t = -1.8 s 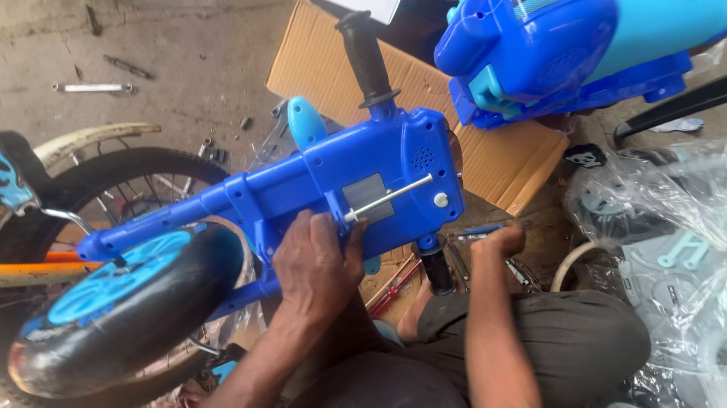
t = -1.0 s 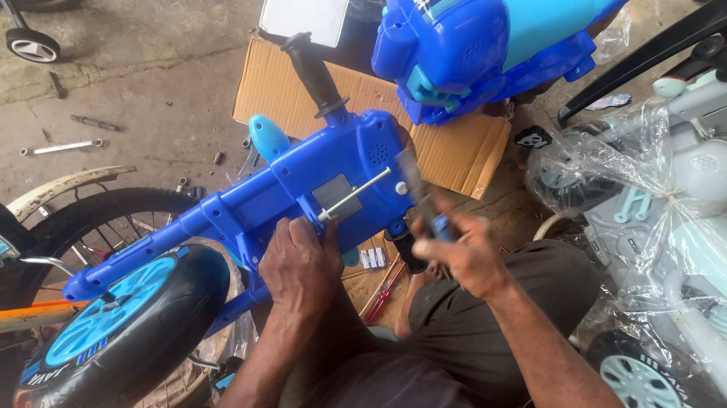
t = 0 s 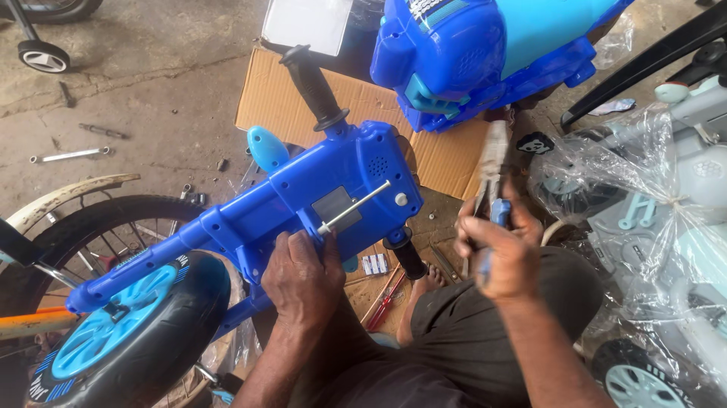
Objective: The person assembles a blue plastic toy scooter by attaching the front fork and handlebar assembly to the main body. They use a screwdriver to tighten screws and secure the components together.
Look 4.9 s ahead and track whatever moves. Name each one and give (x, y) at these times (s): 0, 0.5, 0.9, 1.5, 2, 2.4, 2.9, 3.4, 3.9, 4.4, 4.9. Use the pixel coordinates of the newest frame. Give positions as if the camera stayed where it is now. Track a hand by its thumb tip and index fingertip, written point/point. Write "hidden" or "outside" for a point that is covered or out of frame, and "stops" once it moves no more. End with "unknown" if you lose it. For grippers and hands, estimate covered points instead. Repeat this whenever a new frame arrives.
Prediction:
blue toy fork and handlebar assembly with wheel: (242, 244) (241, 242) (241, 247) (288, 251) (313, 236) (323, 237) (318, 241) stops
blue-handled pliers: (491, 198) (467, 209) (467, 232) hidden hidden hidden hidden hidden hidden hidden hidden
long silver bolt: (356, 205) (356, 205) (356, 205) (407, 255) (411, 243) (412, 248) (410, 257) (407, 250) stops
small white plastic bushing: hidden hidden hidden hidden hidden (385, 247) (383, 248) (380, 248) (375, 246) (379, 245) (346, 256)
small white plastic bushing: (325, 228) (325, 228) (325, 228) (325, 228) (401, 242) (409, 248) (406, 257) (402, 250) stops
left hand: (330, 230)/(310, 244) (326, 228)/(308, 245) (330, 229)/(309, 244) (378, 267)/(356, 260) (382, 260)/(375, 229) (385, 262)/(384, 235) (379, 249)/(375, 250) (369, 254)/(373, 247) (365, 259)/(369, 231) (371, 257)/(376, 230) (345, 265)/(352, 241)
right hand: (448, 240)/(447, 227) (440, 240)/(437, 214) (438, 253)/(440, 233) (419, 252)/(409, 238) (420, 245)/(415, 238) (413, 253)/(418, 260) (416, 256)/(410, 256) (412, 252)/(409, 249) stops

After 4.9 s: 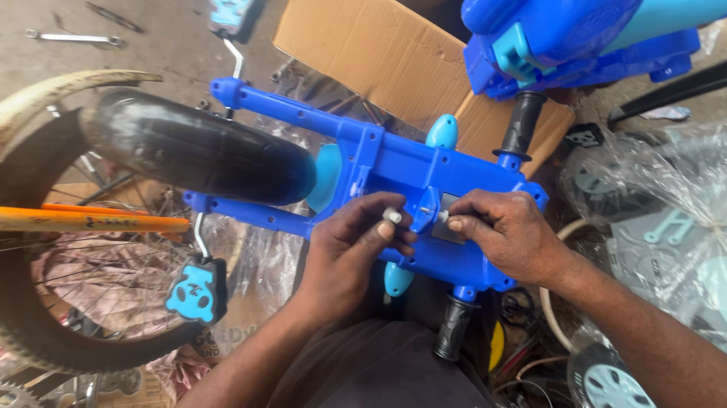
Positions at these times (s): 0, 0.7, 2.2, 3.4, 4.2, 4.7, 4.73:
small white plastic bushing: (392, 215) (389, 211) hidden hidden hidden (404, 198) (404, 198)
left hand: (390, 226)/(400, 201) (395, 220)/(400, 196) (416, 201)/(410, 209) (416, 205)/(419, 196) (408, 193)/(406, 186) (398, 180)/(398, 197) (397, 179)/(398, 197)

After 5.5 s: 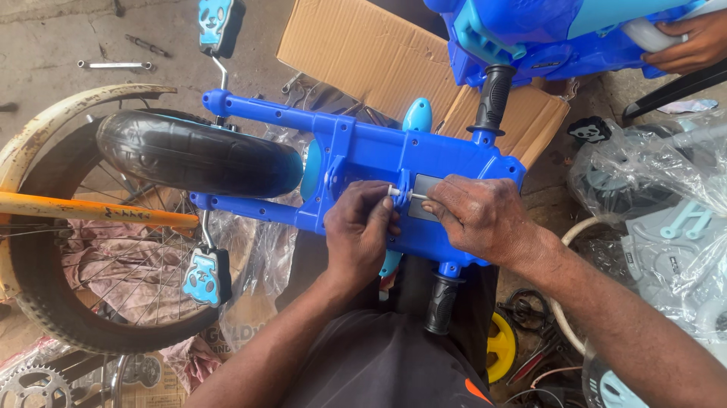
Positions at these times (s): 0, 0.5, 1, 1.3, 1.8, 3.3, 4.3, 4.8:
blue toy fork and handlebar assembly with wheel: (334, 177) (337, 177) (337, 177) (341, 173) (342, 177) stops
long silver bolt: (423, 197) (427, 198) (433, 197) (431, 202) (438, 213) (459, 199) stops
small white plastic bushing: (393, 190) (399, 191) (404, 189) (402, 194) (403, 203) hidden hidden hidden
left hand: (388, 201)/(390, 192) (418, 212)/(389, 189) (414, 207)/(397, 198) (413, 212)/(398, 194) (413, 222)/(395, 199) (424, 219)/(399, 210) (430, 216)/(410, 201) (415, 220)/(405, 207)
right hand: (428, 206)/(436, 200) (433, 208)/(428, 190) (444, 206)/(447, 200) (448, 209)/(450, 204) (446, 224)/(457, 215) (429, 187)/(417, 181) (435, 183)/(418, 171) (426, 176)/(417, 164)

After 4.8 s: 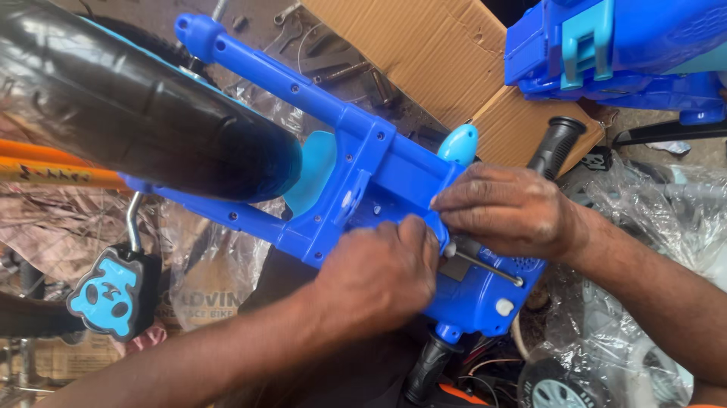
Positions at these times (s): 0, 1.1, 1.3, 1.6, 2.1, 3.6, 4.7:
blue toy fork and handlebar assembly with wheel: (348, 198) (330, 176) (328, 168) (339, 172) (309, 164) (321, 170) (325, 175)
long silver bolt: (486, 266) (429, 230) (428, 219) (454, 219) (459, 214) stops
small white plastic bushing: (450, 249) (438, 247) (436, 240) (462, 235) stops
left hand: (420, 265)/(410, 246) (406, 236)/(392, 223) (404, 223)/(390, 210) (414, 218)/(400, 199) (400, 201)/(386, 185) (415, 211)/(413, 162) (422, 210)/(436, 186)
right hand: (449, 224)/(443, 212) (440, 237)/(437, 223) (434, 227)/(422, 221) (464, 237)/(469, 217) (538, 209)/(541, 206) (405, 199)/(402, 194) (564, 368)/(576, 305)

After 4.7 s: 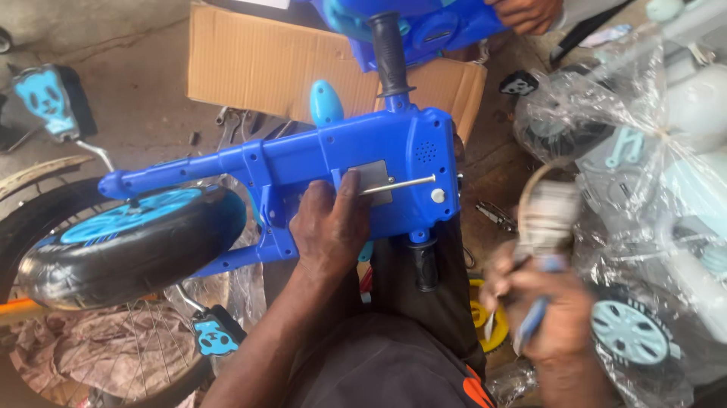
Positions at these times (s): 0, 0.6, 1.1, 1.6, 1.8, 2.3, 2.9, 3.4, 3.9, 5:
blue toy fork and handlebar assembly with wheel: (264, 206) (263, 204) (262, 202) (267, 206) (269, 203) (286, 195) (289, 190) (286, 191) (280, 190) (285, 196)
blue-handled pliers: (543, 261) (506, 211) (510, 213) hidden hidden hidden hidden hidden hidden hidden
long silver bolt: (398, 186) (398, 186) (398, 186) (398, 186) (381, 185) (378, 189) (381, 186) (383, 187) (391, 195) (381, 222)
small white plastic bushing: hidden hidden hidden (338, 197) (340, 198) (348, 192) (357, 186) (352, 189) (346, 192) (350, 207)
small white plastic bushing: (330, 188) (330, 188) (330, 188) (330, 188) (330, 188) (358, 193) (366, 186) (370, 186) (364, 194) (367, 218)
left hand: (363, 197)/(353, 172) (360, 196)/(354, 180) (357, 192)/(350, 170) (346, 210)/(328, 167) (339, 209)/(335, 181) (344, 208)/(344, 202) (336, 196)/(342, 187) (349, 200)/(342, 198) (325, 199)/(334, 193) (360, 243)/(329, 212)
right hand: (549, 269)/(539, 210) (458, 247)/(477, 188) (471, 247)/(507, 200) (489, 225)/(505, 208) (405, 193)/(401, 179) (383, 190)/(385, 182) (391, 196)/(385, 182) (395, 191)/(384, 181) (417, 212)/(391, 189) (376, 202)/(348, 184)

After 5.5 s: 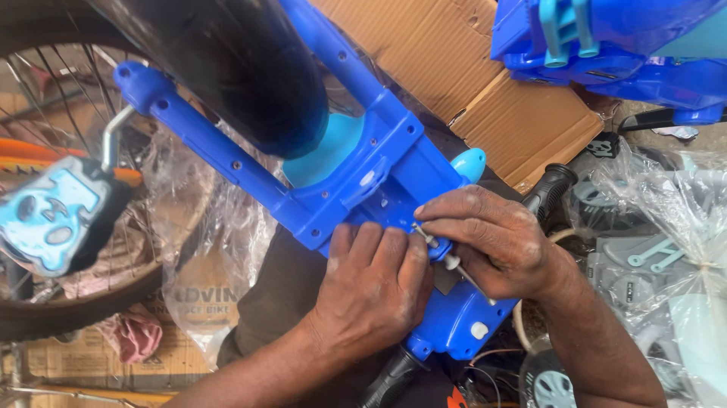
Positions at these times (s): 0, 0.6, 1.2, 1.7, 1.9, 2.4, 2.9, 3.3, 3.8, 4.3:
blue toy fork and handlebar assembly with wheel: (363, 184) (362, 179) (363, 170) (357, 171) stops
long silver bolt: (460, 269) (452, 269) (456, 259) (455, 270) (454, 269) (460, 257) (451, 252) stops
small white plastic bushing: (429, 239) (428, 234) (426, 227) (428, 228) (429, 228) (431, 229) (426, 224) (427, 226) (435, 231) (433, 228)
left hand: (423, 264)/(416, 238) (419, 262)/(412, 233) (420, 255)/(415, 233) (413, 260)/(414, 240) (409, 261)/(407, 249) (433, 254)/(426, 235) (426, 243)/(417, 215) (428, 247)/(422, 220) (436, 255)/(429, 232) (432, 252)/(427, 233)
right hand: (451, 238)/(431, 222) (442, 238)/(431, 227) (443, 230)/(438, 218) (442, 232)/(434, 230) (437, 226)/(428, 222) (470, 274)/(481, 258) (455, 262)/(466, 257) (459, 269)/(469, 267) stops

